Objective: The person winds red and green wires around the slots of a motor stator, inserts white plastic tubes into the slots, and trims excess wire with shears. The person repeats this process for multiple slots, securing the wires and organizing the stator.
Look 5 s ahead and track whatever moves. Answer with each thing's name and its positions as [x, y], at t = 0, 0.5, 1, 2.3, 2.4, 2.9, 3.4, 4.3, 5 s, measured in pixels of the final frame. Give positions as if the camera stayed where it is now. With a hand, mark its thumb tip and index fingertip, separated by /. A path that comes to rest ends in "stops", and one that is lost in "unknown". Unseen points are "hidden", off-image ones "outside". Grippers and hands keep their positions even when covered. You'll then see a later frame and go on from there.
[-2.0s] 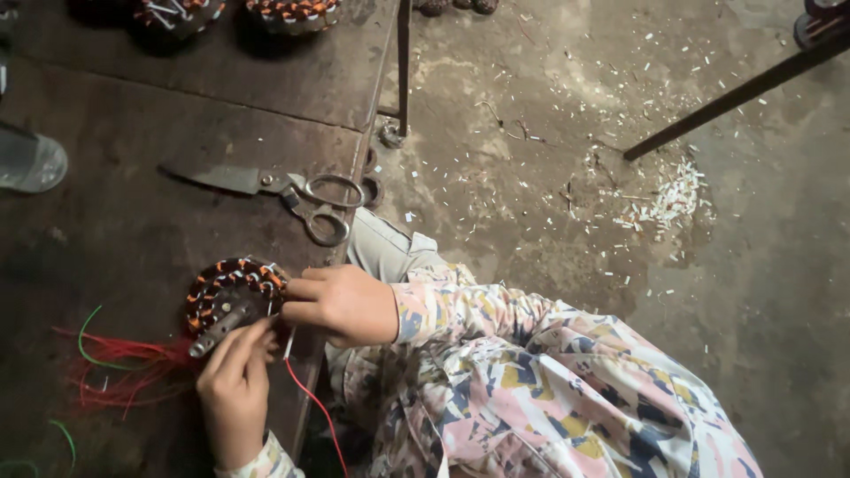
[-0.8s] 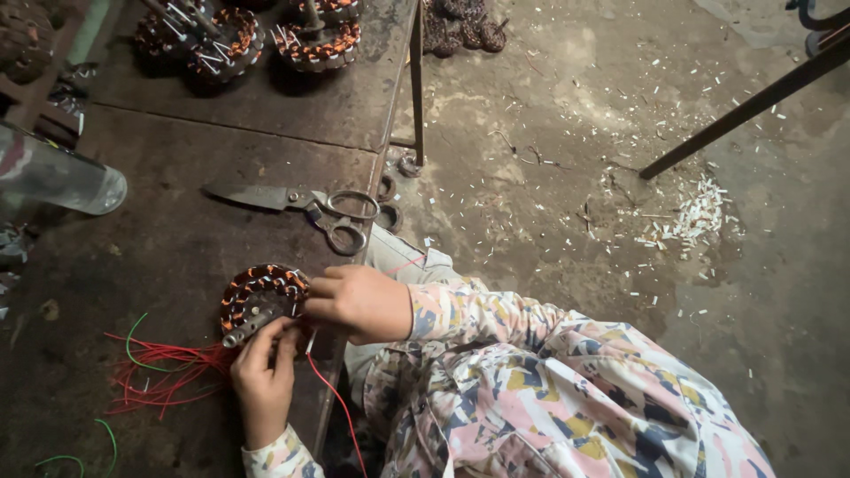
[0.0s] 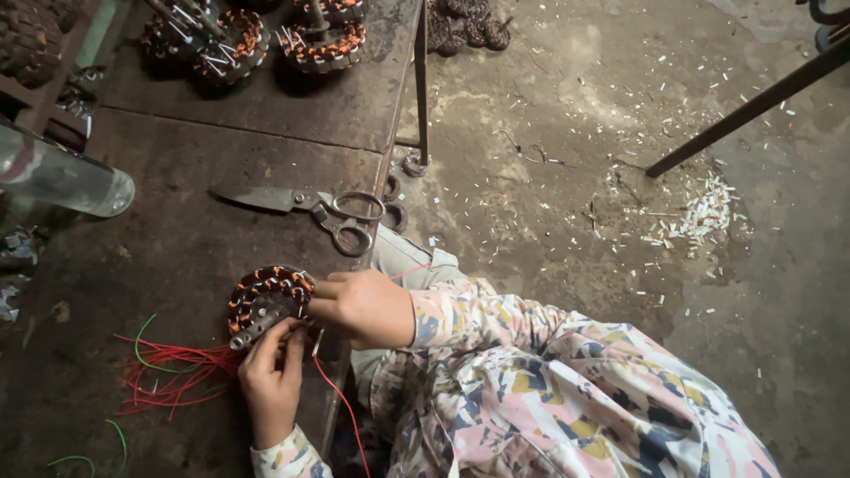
copper-wound motor stator: [271, 305] [279, 309] [281, 306] [284, 270] [280, 271] [280, 277] stops
red lead wire: [347, 405] [347, 405] [347, 405] [347, 405] [347, 405] [347, 405] [347, 405] [347, 405] [357, 304]
red lead wire: [414, 270] [409, 285] [411, 281] [343, 253] [338, 255] [332, 262] [331, 262] [334, 306] [350, 269]
left hand: [298, 330]/[294, 319] [300, 337]/[297, 326] [302, 334]/[297, 322] [317, 295]/[313, 289] [315, 296]/[311, 291] [315, 300]/[308, 293] [310, 303]/[305, 292] [316, 302]/[301, 291] [317, 300]/[302, 287]
right hand: [337, 333]/[319, 314] [348, 338]/[322, 318] [327, 333]/[332, 318] [344, 281]/[340, 271] [341, 285]/[337, 273] [345, 293]/[335, 281] [342, 291]/[330, 280] [356, 361]/[337, 362] [378, 321]/[369, 312]

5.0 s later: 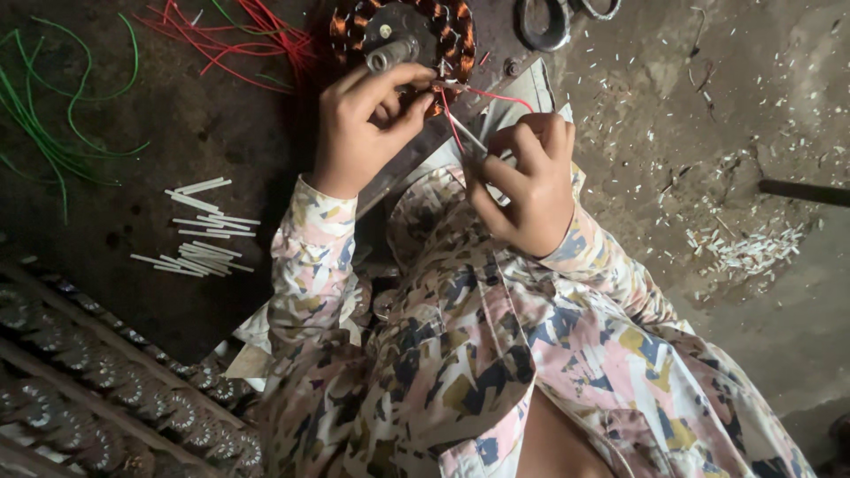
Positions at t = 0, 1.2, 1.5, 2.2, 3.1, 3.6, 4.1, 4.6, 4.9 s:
copper-wound motor stator: [402, 37] [414, 41] [410, 56] [375, 67] [415, 89] [409, 107] [412, 107] [420, 49] [392, 71]
red lead wire: [458, 139] [505, 128] [457, 139] [452, 152] [381, 185] [372, 173] [371, 173] [408, 107] [431, 66]
red lead wire: [498, 96] [508, 91] [486, 115] [484, 118] [487, 82] [377, 80] outside outside [442, 41]
white plastic tube: [452, 85] [443, 100] [441, 103] hidden [410, 82] [415, 104] hidden hidden hidden
left hand: [424, 101]/[425, 72] [407, 94]/[421, 59] [406, 104]/[419, 88] [359, 122]/[391, 96] [372, 104]/[367, 88] [356, 84]/[350, 73] [365, 71]/[365, 58] [382, 137]/[372, 111] [387, 141]/[375, 115]
right hand: [478, 182]/[481, 166] [478, 166]/[480, 150] [460, 189]/[456, 159] [448, 184]/[458, 162] [558, 312]/[528, 280] [388, 97]/[371, 78] [386, 109]/[403, 82] [428, 84]/[445, 57] [412, 75]/[440, 65]

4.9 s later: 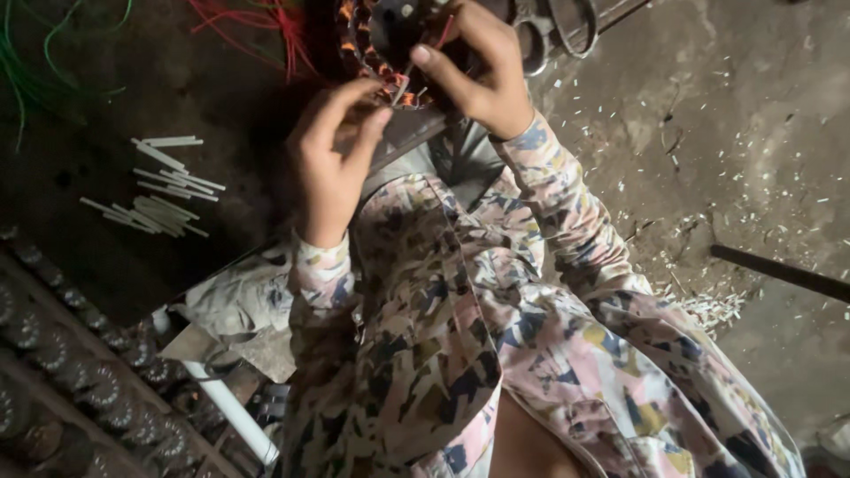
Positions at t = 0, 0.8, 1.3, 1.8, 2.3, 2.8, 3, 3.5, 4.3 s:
copper-wound motor stator: [396, 42] [397, 44] [387, 47] [376, 48] [368, 55] [365, 58] [363, 56] [359, 57] [357, 58]
red lead wire: [436, 42] [441, 50] [442, 45] [442, 39] [437, 51] [430, 54] [428, 54] stops
red lead wire: [446, 27] [452, 34] [449, 36] [448, 31] [439, 40] stops
white plastic tube: hidden [424, 53] [407, 63] [401, 64] [389, 74] [382, 79] [378, 78] [372, 82] [370, 79]
left hand: [381, 111]/[373, 83] [390, 124]/[387, 107] [368, 122]/[365, 104] [363, 119]/[369, 115] [358, 127]/[356, 113] [353, 121]/[346, 120] [350, 119]/[348, 114] [343, 123]/[345, 117] [346, 113]/[344, 126]
right hand: [415, 51]/[442, 46] [466, 18]/[462, 31] outside outside/[473, 1] outside outside outside outside outside

